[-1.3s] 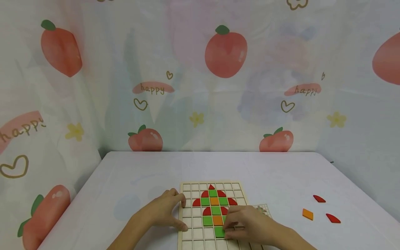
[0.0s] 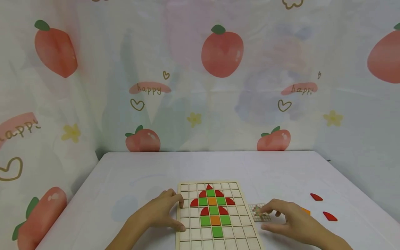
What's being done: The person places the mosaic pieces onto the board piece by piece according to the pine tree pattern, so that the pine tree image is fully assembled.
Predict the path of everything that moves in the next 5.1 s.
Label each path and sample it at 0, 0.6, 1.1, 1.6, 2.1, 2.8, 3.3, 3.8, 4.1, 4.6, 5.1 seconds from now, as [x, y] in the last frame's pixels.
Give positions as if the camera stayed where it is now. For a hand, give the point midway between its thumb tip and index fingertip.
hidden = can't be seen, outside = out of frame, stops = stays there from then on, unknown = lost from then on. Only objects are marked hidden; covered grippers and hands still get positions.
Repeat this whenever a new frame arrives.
orange square tile: [306, 212] [306, 212] [306, 212] [305, 212] [304, 212] [287, 207] [270, 210] [252, 218] [244, 221] [231, 229] [222, 242]
right hand: [268, 219] [290, 213] [304, 213] [309, 212] [307, 212] [292, 207] [275, 211] [257, 219] [249, 223] [236, 231] [226, 243]

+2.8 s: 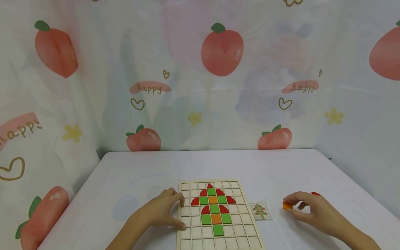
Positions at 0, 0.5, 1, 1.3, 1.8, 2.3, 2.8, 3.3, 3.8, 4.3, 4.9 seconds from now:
orange square tile: [288, 206] [271, 209] [253, 217] [245, 219] [232, 228] [223, 241] [219, 243] stops
right hand: [293, 206] [276, 210] [258, 218] [249, 222] [237, 230] [227, 241] [224, 246] [240, 231] [260, 221] [281, 210] [302, 200]

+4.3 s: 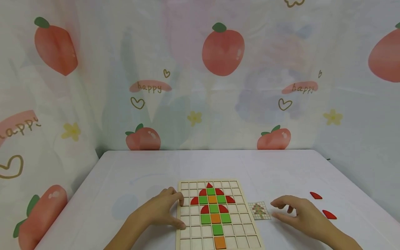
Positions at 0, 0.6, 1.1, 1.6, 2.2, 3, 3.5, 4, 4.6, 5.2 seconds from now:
red quarter-circle tile: [316, 195] [316, 195] [316, 195] [316, 195] [316, 196] [302, 194] [289, 195] [275, 198] [256, 205] [242, 215]
right hand: [280, 210] [300, 200] [314, 195] [319, 194] [320, 194] [306, 195] [294, 195] [280, 197] [261, 206] [245, 216]

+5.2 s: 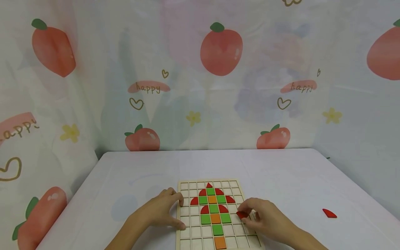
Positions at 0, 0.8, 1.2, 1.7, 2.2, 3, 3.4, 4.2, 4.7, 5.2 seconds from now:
red quarter-circle tile: [329, 213] [329, 213] [329, 213] [329, 213] [329, 213] [329, 213] [329, 213] [328, 213] [322, 212] [300, 206]
right hand: [245, 216] [239, 220] [248, 214] [269, 208] [286, 206] [313, 206] [324, 208] [329, 211] [324, 209] [302, 205]

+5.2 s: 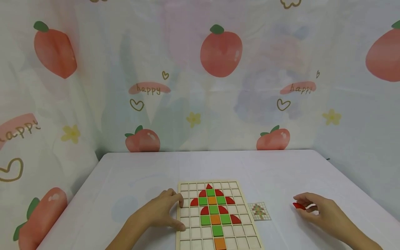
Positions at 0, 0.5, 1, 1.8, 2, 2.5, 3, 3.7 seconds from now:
red quarter-circle tile: [299, 206] [280, 204] [263, 203] [233, 205] [227, 207] [211, 213] [199, 219] [196, 222]
right hand: [301, 206] [283, 202] [267, 202] [237, 205] [231, 207] [215, 213] [203, 219] [202, 221]

